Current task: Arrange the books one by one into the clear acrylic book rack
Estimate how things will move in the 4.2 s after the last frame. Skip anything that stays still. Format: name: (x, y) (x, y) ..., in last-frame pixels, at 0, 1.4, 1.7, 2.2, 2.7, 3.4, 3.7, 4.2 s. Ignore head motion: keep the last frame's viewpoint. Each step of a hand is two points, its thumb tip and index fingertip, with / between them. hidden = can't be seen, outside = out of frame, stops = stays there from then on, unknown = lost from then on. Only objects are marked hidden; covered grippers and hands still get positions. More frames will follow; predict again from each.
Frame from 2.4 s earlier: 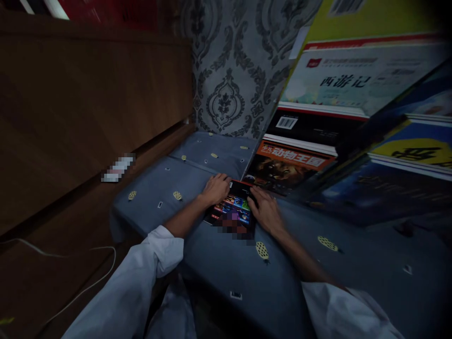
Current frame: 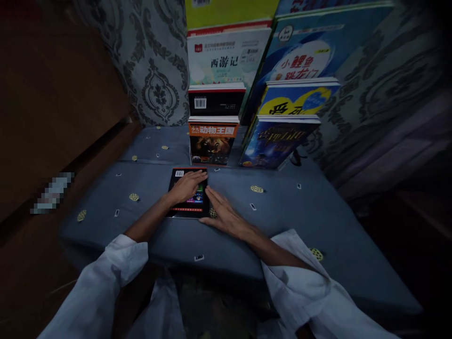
left hand: (196, 185)/(209, 177) (168, 184)/(168, 178) (168, 189)/(164, 185) (180, 180)/(178, 176) (181, 177)/(179, 171) (197, 180)/(199, 173) (210, 181)/(215, 175) (212, 182)/(220, 176)
right hand: (199, 220)/(202, 187) (206, 214)/(202, 197) (217, 191)/(211, 185) (213, 191)/(214, 181) stops

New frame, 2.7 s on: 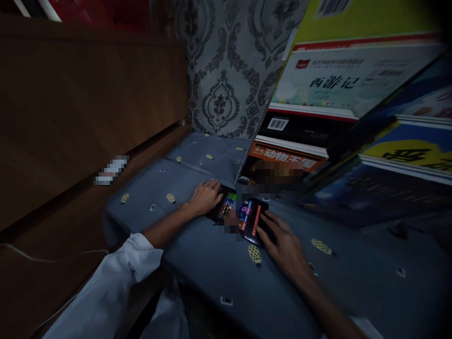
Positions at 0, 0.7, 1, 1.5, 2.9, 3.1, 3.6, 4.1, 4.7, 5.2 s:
left hand: (222, 194)/(220, 186) (239, 204)/(242, 196) (256, 211)/(263, 205) (258, 213)/(269, 209) (216, 226)/(225, 214) (216, 225)/(225, 214) (226, 222)/(228, 208) (232, 209)/(240, 201) (235, 200)/(243, 197) (226, 190)/(233, 184)
right hand: (257, 227)/(255, 214) (257, 227)/(254, 213) (257, 228)/(254, 214) (257, 228)/(256, 213) (246, 232)/(248, 208) (251, 221)/(253, 204) (251, 268)/(252, 242) (249, 265)/(238, 248) (246, 248)/(235, 238) (229, 196)/(228, 186)

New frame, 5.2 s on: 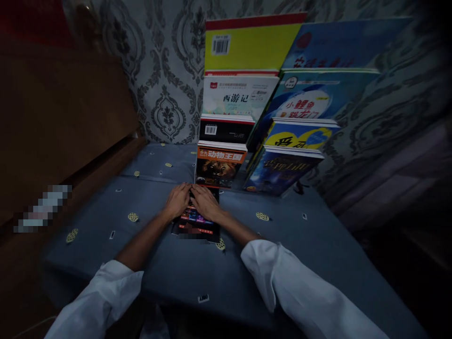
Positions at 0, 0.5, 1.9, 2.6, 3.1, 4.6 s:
left hand: (187, 193)/(193, 186) (187, 193)/(193, 187) (188, 193)/(193, 186) (191, 195)/(197, 189) (207, 198)/(213, 193) (189, 194)/(195, 189)
right hand: (190, 198)/(188, 189) (208, 199)/(207, 189) (210, 199)/(210, 191) (210, 199)/(210, 191) (212, 200)/(209, 189) (200, 200)/(195, 192)

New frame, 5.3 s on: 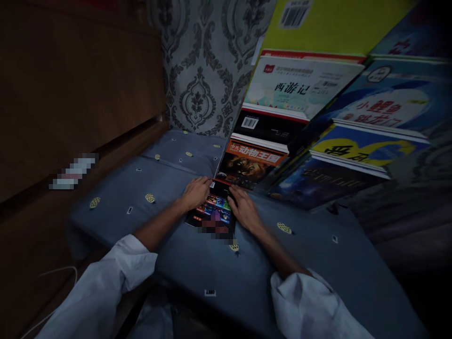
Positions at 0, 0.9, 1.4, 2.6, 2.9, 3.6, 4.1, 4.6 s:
left hand: (208, 187)/(213, 184) (208, 187)/(214, 182) (213, 189)/(216, 184) (216, 191)/(222, 185) (216, 191)/(222, 186) (214, 193)/(221, 188) (213, 196)/(220, 190) (212, 215)/(221, 206)
right hand: (227, 197)/(226, 187) (231, 200)/(230, 190) (231, 203)/(230, 192) (231, 203)/(231, 192) (232, 206)/(229, 196) (227, 250)/(226, 227) (229, 252)/(226, 231) (227, 251)/(223, 233)

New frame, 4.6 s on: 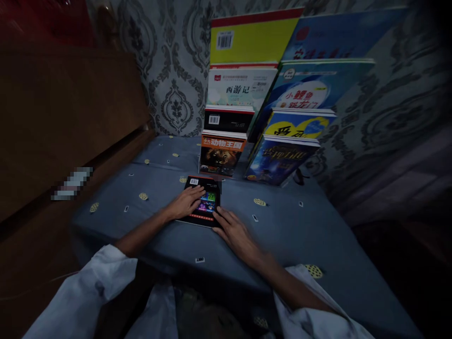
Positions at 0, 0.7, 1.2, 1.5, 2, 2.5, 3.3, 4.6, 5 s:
small black and red paperback book: (199, 201) (201, 208) (200, 210) (199, 204) (201, 192) (200, 192) (198, 199) (190, 233) (221, 215)
left hand: (199, 201)/(207, 193) (212, 234)/(213, 214) (200, 210)/(204, 199) (197, 198)/(198, 189) (203, 190)/(201, 180) (219, 193)/(224, 186) (218, 200)/(223, 192) (206, 257)/(214, 247) (207, 209)/(203, 216)
right hand: (214, 227)/(209, 214) (227, 218)/(217, 211) (221, 224)/(215, 219) (222, 216)/(215, 211) (221, 200)/(217, 191) (220, 201)/(218, 192) (219, 206)/(220, 191) (232, 244)/(224, 234) (221, 225)/(218, 221)

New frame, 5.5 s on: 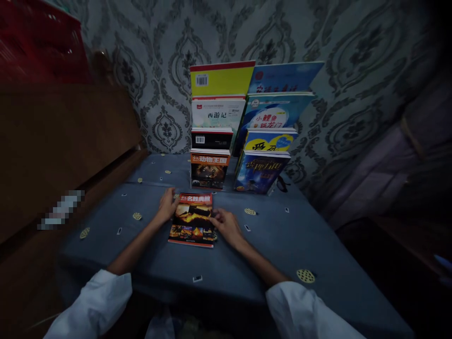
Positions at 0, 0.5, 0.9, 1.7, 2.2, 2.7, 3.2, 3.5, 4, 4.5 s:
small black and red paperback book: (194, 218) (193, 218) (194, 211) stops
left hand: (182, 196)/(179, 191) (181, 206)/(184, 198) (184, 200)/(186, 193) (188, 197)/(190, 191) (194, 196)/(196, 193) (198, 198)/(205, 192) (206, 198)/(213, 191) (206, 198)/(213, 195) (203, 207)/(215, 204) (199, 221)/(213, 218)
right hand: (209, 217)/(209, 215) (211, 218)/(206, 214) (211, 210)/(206, 205) (211, 209)/(205, 203) (211, 209)/(206, 204) (211, 209)/(206, 204) (211, 209)/(206, 206) (210, 209)/(205, 205) (211, 209)/(209, 195) (213, 208)/(208, 196)

